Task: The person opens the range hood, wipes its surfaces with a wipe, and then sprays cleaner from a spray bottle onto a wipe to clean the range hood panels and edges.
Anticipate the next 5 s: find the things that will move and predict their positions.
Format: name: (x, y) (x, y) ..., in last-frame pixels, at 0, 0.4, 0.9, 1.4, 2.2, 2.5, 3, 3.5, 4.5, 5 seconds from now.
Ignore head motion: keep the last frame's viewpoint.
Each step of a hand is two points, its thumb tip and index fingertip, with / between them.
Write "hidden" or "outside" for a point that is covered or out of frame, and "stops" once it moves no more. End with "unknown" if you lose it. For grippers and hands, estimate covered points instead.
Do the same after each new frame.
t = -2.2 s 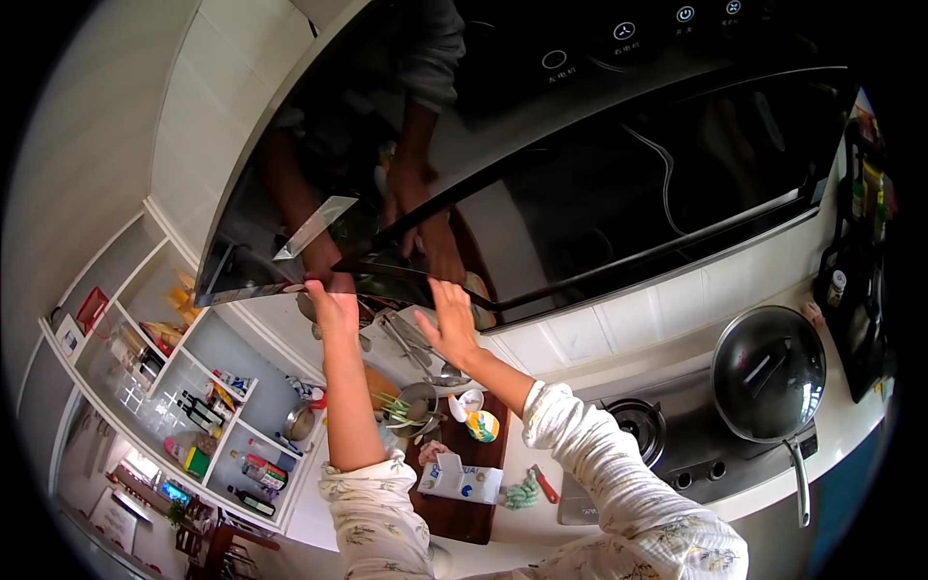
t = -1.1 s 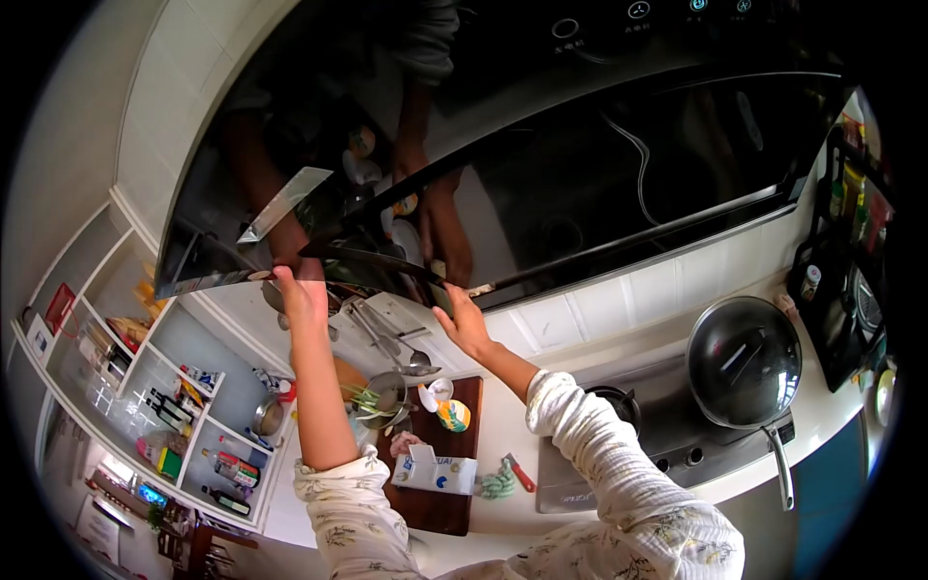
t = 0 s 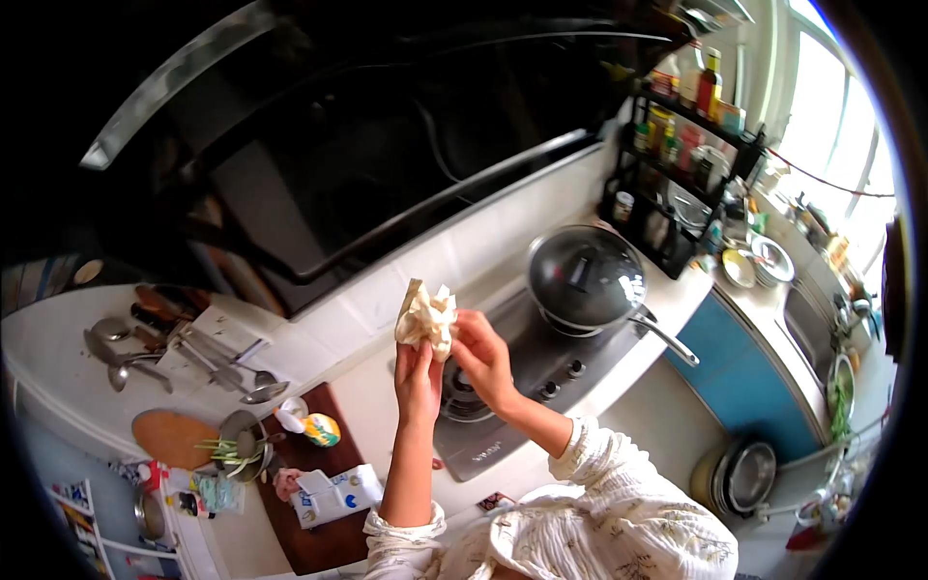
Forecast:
crumpled white wipe: (426, 318) (570, 363) (356, 446) (323, 423) (409, 422) (427, 415) (414, 418) (442, 458) (480, 459) (493, 466)
spray bottle with white head and green-yellow label: (313, 425) (313, 425) (313, 425) (306, 420) (387, 393) (407, 370) (414, 365) (274, 287) (230, 276) (235, 262)
left hand: (424, 341)/(416, 313) (561, 368)/(562, 358) (341, 438)/(333, 441) (309, 410)/(298, 411) (399, 384)/(381, 385) (430, 381)/(396, 357) (427, 385)/(374, 343) (429, 447)/(396, 430) (462, 440)/(438, 429) (472, 445)/(450, 434)
right hand: (451, 343)/(449, 321) (605, 401)/(599, 383) (520, 438)/(509, 428) (411, 456)/(401, 448) (399, 414)/(371, 372) (410, 395)/(381, 340) (399, 378)/(381, 343) (230, 271)/(215, 251) (161, 244)/(168, 231) (175, 267)/(194, 231)

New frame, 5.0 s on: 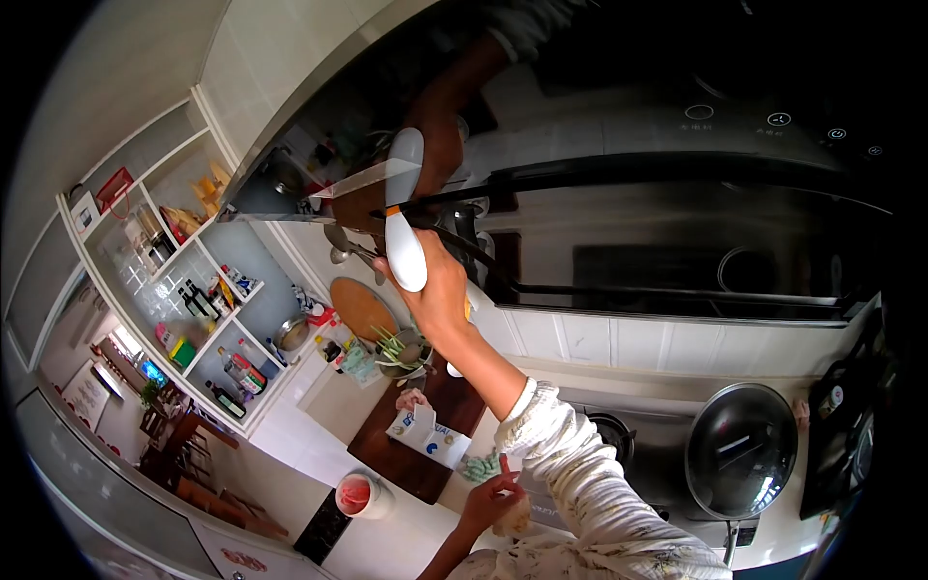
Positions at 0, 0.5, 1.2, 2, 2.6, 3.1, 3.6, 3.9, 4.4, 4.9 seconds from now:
spray bottle with white head and green-yellow label: (419, 280) (425, 276) (459, 312) (417, 292) (441, 306) (429, 304) (455, 321) (447, 311) (459, 315) (446, 317)
right hand: (380, 258)/(407, 240) (384, 264)/(409, 238) (433, 299)/(446, 278) (413, 260)/(416, 246) (437, 268)/(437, 255) (433, 261)/(431, 256) (460, 281)/(459, 270) (455, 268)/(452, 261) (470, 269)/(462, 266) (487, 265)/(465, 268)

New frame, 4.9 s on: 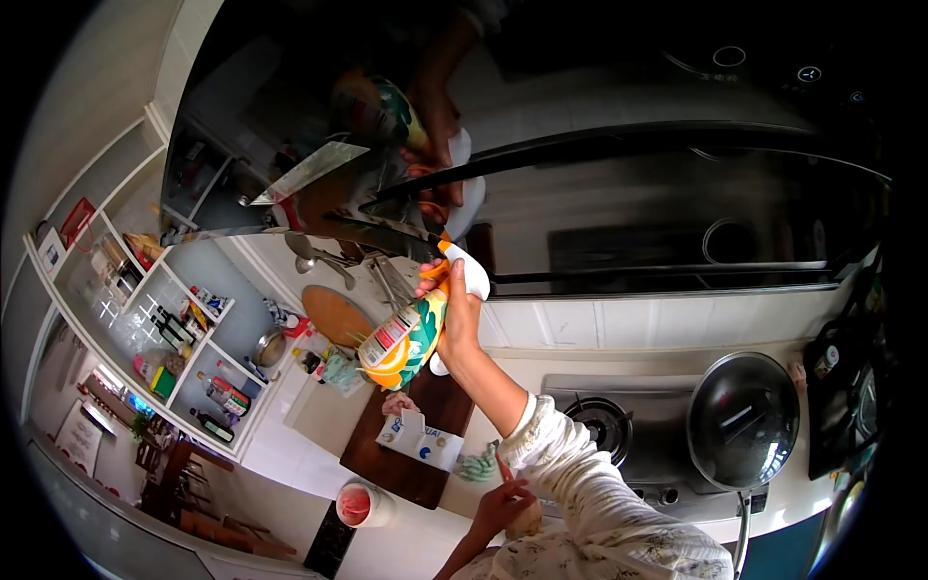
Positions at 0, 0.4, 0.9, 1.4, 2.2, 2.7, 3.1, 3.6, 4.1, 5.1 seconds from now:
crumpled white wipe: (525, 521) (525, 523) (522, 524) (526, 523) (531, 521) (517, 518) (505, 513) (477, 514) (413, 504) (450, 447)
spray bottle with white head and green-yellow label: (420, 320) (433, 323) (457, 330) (460, 328) (474, 336) (493, 359) (516, 395) (461, 394) (480, 384) (496, 383)
left hand: (530, 498)/(527, 482) (531, 501)/(529, 484) (528, 503)/(526, 485) (532, 501)/(531, 484) (537, 501)/(536, 484) (520, 497)/(518, 482) (505, 495)/(504, 479) (474, 498)/(474, 487) (407, 486)/(410, 481) (447, 436)/(462, 426)
right hand: (459, 259)/(436, 265) (449, 257)/(436, 271) (469, 277)/(464, 273) (461, 272)/(457, 274) (480, 287)/(475, 286) (483, 323)/(486, 319) (499, 368)/(506, 360) (433, 385)/(442, 368) (465, 371)/(479, 360) (454, 446)/(459, 433)

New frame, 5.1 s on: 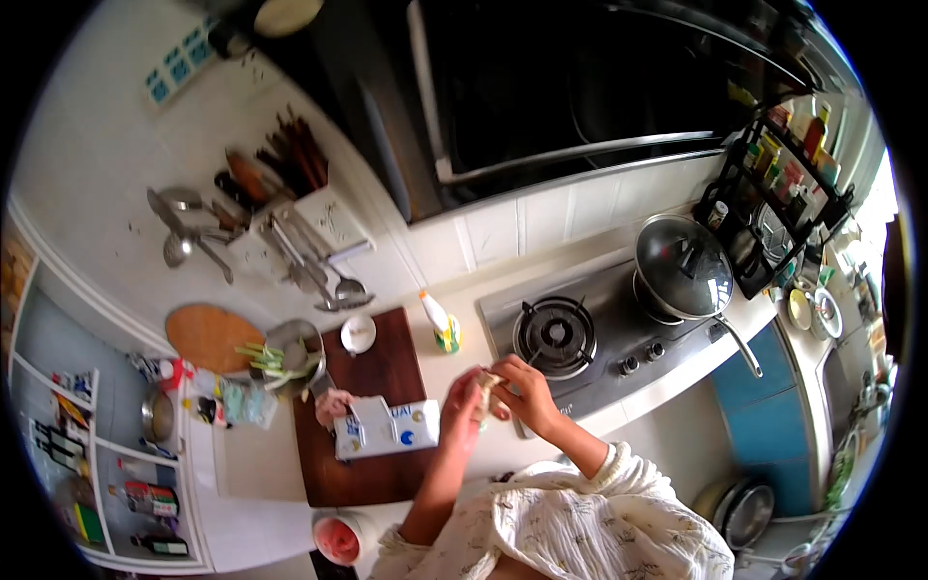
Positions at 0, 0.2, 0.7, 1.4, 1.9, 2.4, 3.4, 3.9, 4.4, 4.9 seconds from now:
crumpled white wipe: (486, 394) (518, 376) (564, 330) (581, 303) (561, 302) (539, 241) (453, 55) (421, 9) (439, 3) (430, 5)
left hand: (474, 386)/(477, 368) (516, 391)/(514, 376) (548, 339)/(544, 332) (565, 311)/(564, 313) (548, 315)/(541, 308) (540, 320)/(525, 308) unknown
right hand: (493, 389)/(491, 372) (533, 372)/(530, 354) (588, 343)/(586, 311) (598, 309)/(593, 284) (576, 309)/(573, 289) (553, 252)/(551, 234) (453, 152)/(477, 58) (404, 86)/outside (439, 61)/outside (437, 82)/outside

